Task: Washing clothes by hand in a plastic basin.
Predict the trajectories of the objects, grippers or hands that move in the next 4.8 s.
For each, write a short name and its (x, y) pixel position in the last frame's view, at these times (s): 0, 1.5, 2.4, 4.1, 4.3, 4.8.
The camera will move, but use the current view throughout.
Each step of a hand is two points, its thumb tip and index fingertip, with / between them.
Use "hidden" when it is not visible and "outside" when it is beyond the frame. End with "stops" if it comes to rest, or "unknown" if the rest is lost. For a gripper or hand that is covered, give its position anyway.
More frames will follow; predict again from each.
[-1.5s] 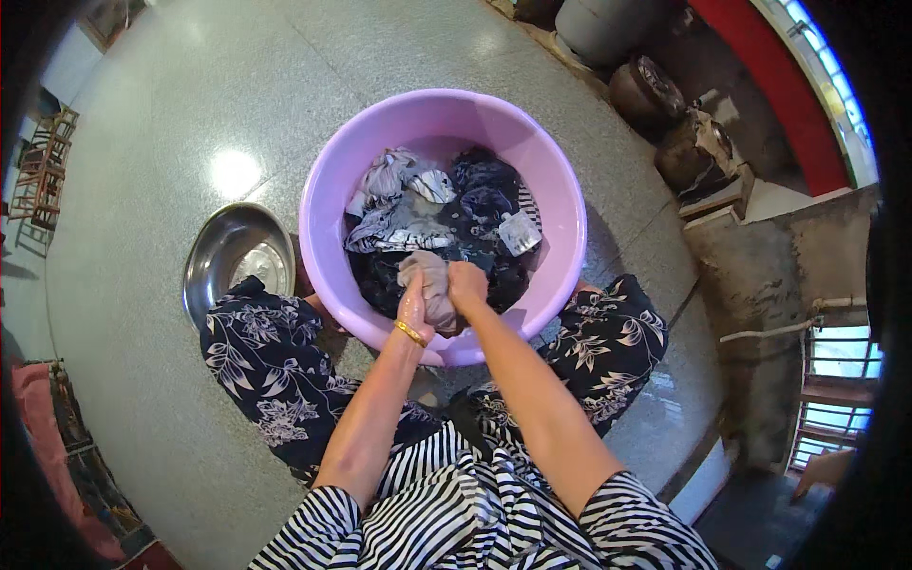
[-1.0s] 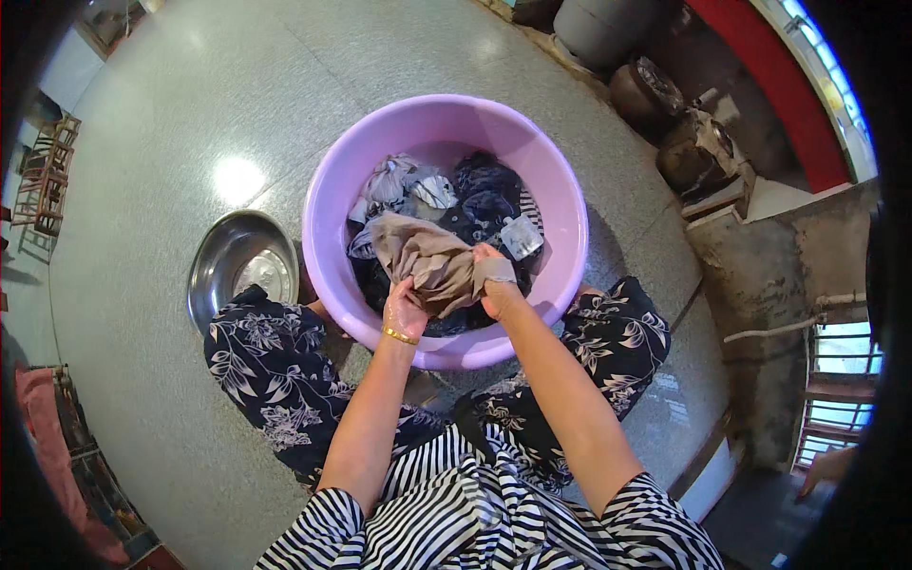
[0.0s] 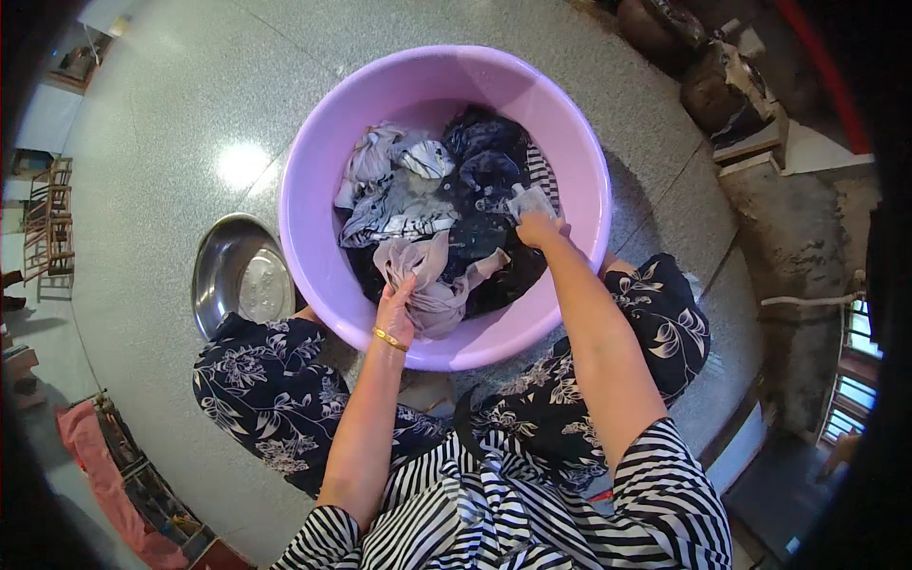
beige garment: (429, 282) (428, 276) (388, 269) (418, 318) (448, 318) (436, 276)
left hand: (412, 276)/(411, 267) (386, 273)/(396, 252) (432, 273)/(447, 271) (409, 269)/(422, 281) (426, 272)/(445, 271) (382, 266)/(399, 271)
right hand: (520, 229)/(522, 227) (468, 253)/(460, 248) (422, 283)/(435, 285) (401, 314)/(410, 310) (436, 262)/(447, 270) (438, 257)/(439, 238)

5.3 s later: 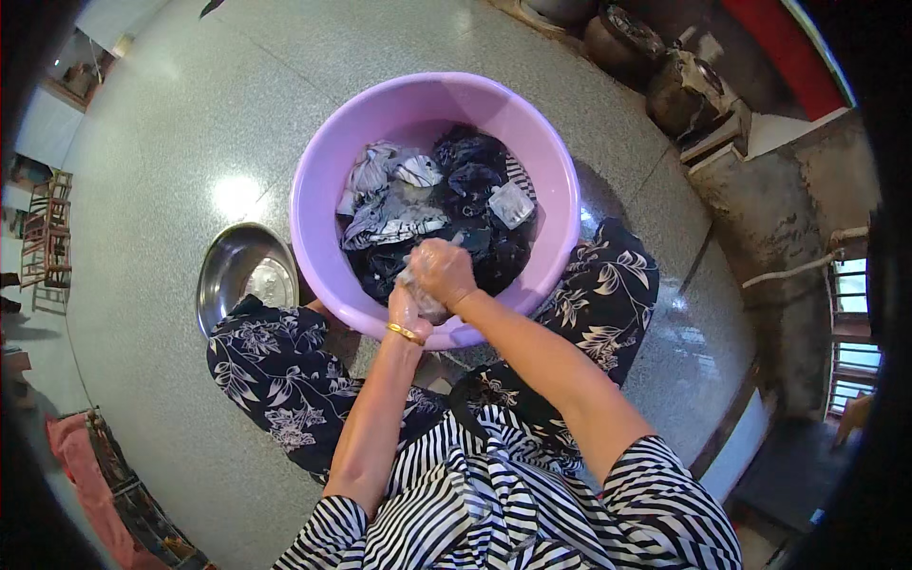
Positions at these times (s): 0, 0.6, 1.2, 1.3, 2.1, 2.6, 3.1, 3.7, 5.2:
beige garment: (423, 296) (438, 279) (383, 286) (413, 290) (456, 295) (437, 306) (435, 312) (405, 264) (447, 274)
left hand: (409, 267)/(425, 259) (427, 253)/(433, 252) (374, 258)/(396, 260) (375, 259)/(394, 269) (435, 260)/(450, 260) (412, 253)/(427, 260) (415, 259)/(427, 268) (393, 252)/(401, 237) (432, 252)/(447, 247)
right hand: (402, 273)/(412, 271) (446, 240)/(440, 252) (408, 289)/(403, 280) (391, 304)/(396, 297) (447, 241)/(455, 249) (417, 268)/(423, 275) (416, 267)/(423, 268) (436, 259)/(427, 260) (450, 234)/(453, 236)

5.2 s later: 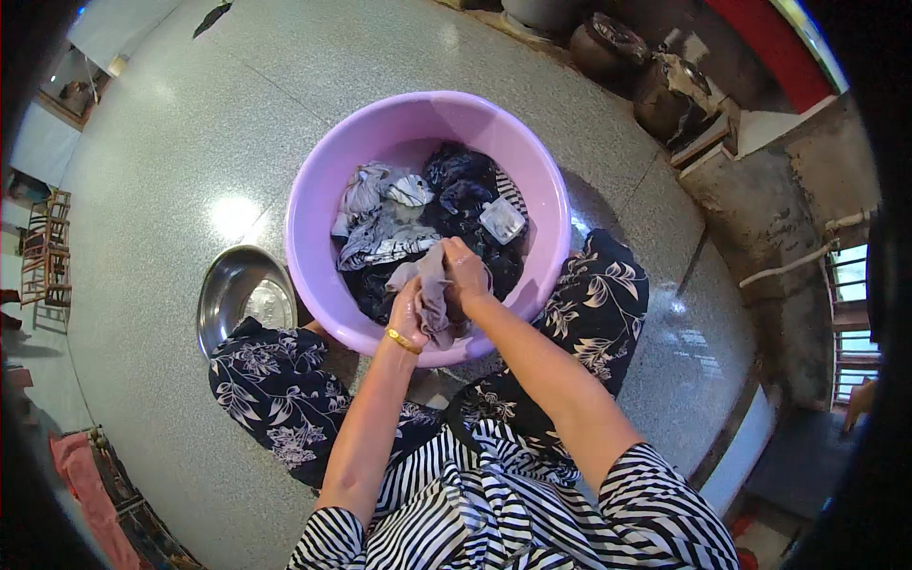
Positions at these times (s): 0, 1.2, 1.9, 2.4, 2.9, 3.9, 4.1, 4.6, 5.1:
beige garment: (433, 291) (416, 264) (386, 298) (417, 243) (396, 223) (408, 235) (398, 228) (382, 252) (418, 234)
left hand: (417, 270)/(432, 265) (390, 281)/(382, 255) (380, 263)/(393, 278) (388, 221)/(400, 218) (388, 236)/(370, 206) (407, 232)/(403, 221) (367, 231)/(380, 234) (366, 228)/(391, 223) (403, 216)/(410, 215)
right hand: (434, 252)/(438, 253) (443, 241)/(433, 228) (380, 341)/(382, 322) (448, 208)/(453, 214) (422, 228)/(419, 204) (420, 237)/(414, 219) (409, 233)/(405, 231) (359, 284)/(358, 267) (432, 213)/(435, 211)

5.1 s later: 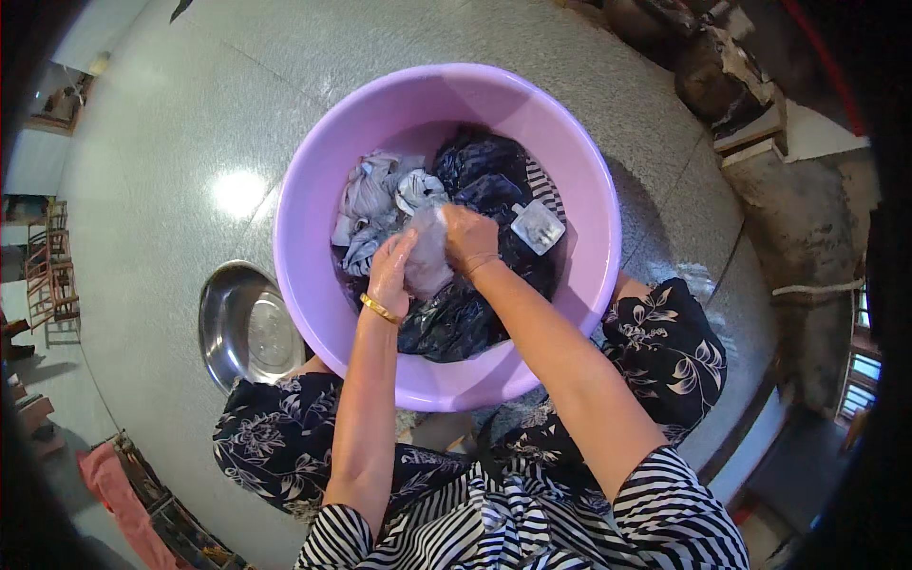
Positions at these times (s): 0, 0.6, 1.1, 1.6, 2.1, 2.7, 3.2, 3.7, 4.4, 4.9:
beige garment: (428, 251) (422, 233) (433, 237) (378, 266) (380, 273) (407, 229) (423, 229) (426, 236) (396, 293) (401, 271)
left hand: (407, 233)/(416, 227) (436, 268)/(417, 223) (439, 259)/(431, 231) (346, 246)/(386, 233) (355, 240)/(398, 232) (366, 214)/(373, 205) (418, 265)/(401, 227) (431, 262)/(414, 241) (361, 264)/(395, 256) (385, 256)/(402, 248)
right hand: (443, 221)/(447, 217) (463, 261)/(456, 233) (462, 252)/(457, 235) (365, 281)/(360, 271) (348, 340)/(370, 288) (447, 197)/(460, 200) (444, 246)/(438, 217) (445, 257)/(452, 231) (371, 363)/(366, 348) (409, 241)/(422, 243)

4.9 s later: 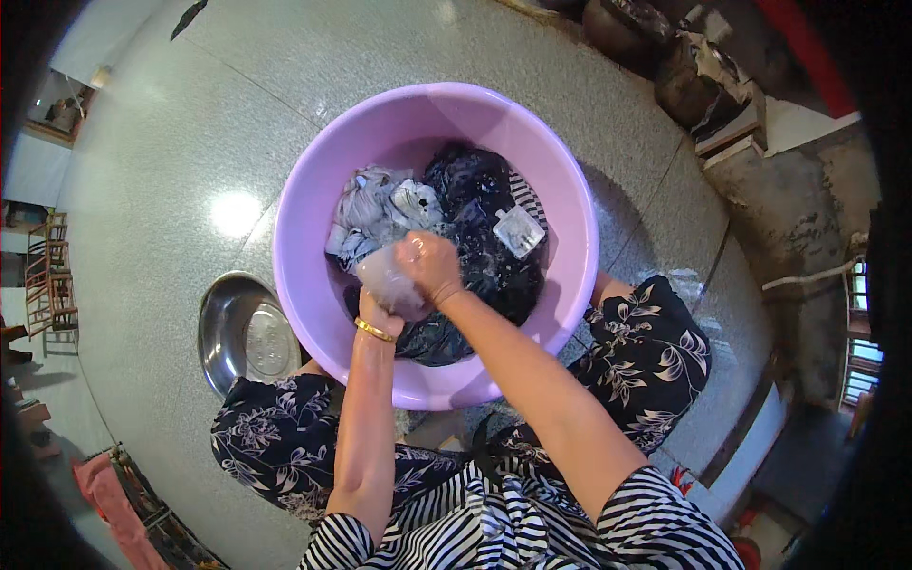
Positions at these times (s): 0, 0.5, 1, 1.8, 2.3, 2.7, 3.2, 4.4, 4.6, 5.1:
beige garment: (390, 278) (426, 242) (416, 251) (422, 291) (437, 334) (421, 312) (412, 347) (456, 333) (435, 384) (427, 356)
left hand: (375, 264)/(391, 257) (412, 265)/(393, 226) (429, 277)/(418, 250) (401, 287)/(428, 281) (450, 345)/(455, 324) (419, 349)/(413, 324) (383, 327)/(426, 325) (474, 346)/(452, 335) (445, 345)/(459, 341) (396, 315)/(446, 313)
right hand: (397, 249)/(410, 251) (459, 265)/(452, 238) (455, 268)/(451, 251) (439, 351)/(430, 336) (462, 313)/(439, 267) (440, 311)/(437, 282) (431, 391)/(398, 387) (442, 294)/(449, 272) (416, 308)/(427, 246) (436, 260)/(426, 262)

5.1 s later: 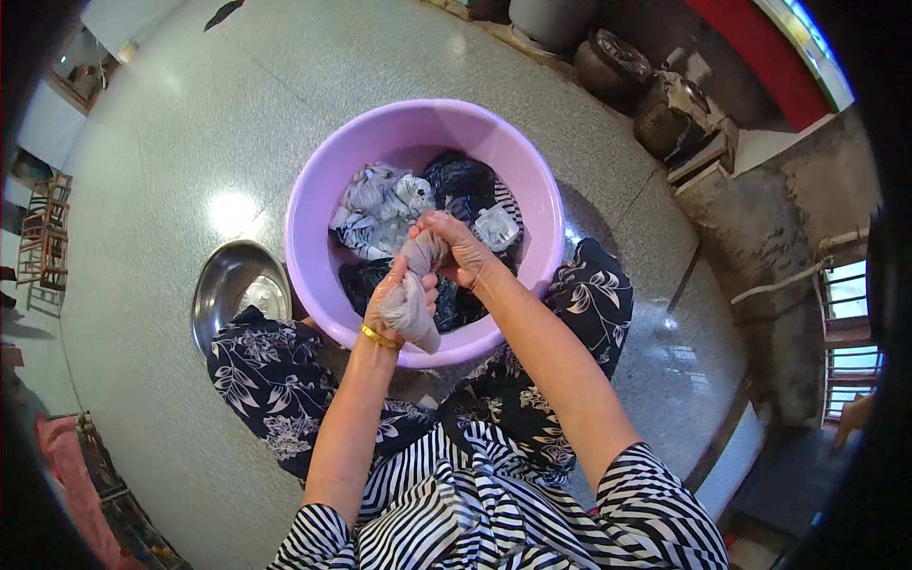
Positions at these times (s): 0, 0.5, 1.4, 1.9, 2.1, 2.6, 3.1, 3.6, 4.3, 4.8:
beige garment: (415, 291) (436, 297) (385, 249) (358, 243) (358, 242) (384, 228) (397, 256) (436, 322) (432, 320) (418, 284)
left hand: (396, 254)/(432, 260) (447, 288)/(432, 280) (421, 264)/(417, 242) (348, 230)/(370, 222) (331, 226)/(360, 220) (381, 223)/(411, 241) (419, 261)/(422, 249) (411, 272)/(444, 274) (459, 299)/(453, 301) (436, 280)/(418, 266)
right hand: (429, 217)/(421, 222) (423, 237)/(430, 249) (398, 349)/(360, 266) (395, 285)/(389, 278) (423, 239)/(414, 225) (415, 248)/(416, 243) (406, 264)/(388, 274) (464, 225)/(397, 231) (411, 266)/(419, 270) (433, 237)/(432, 248)

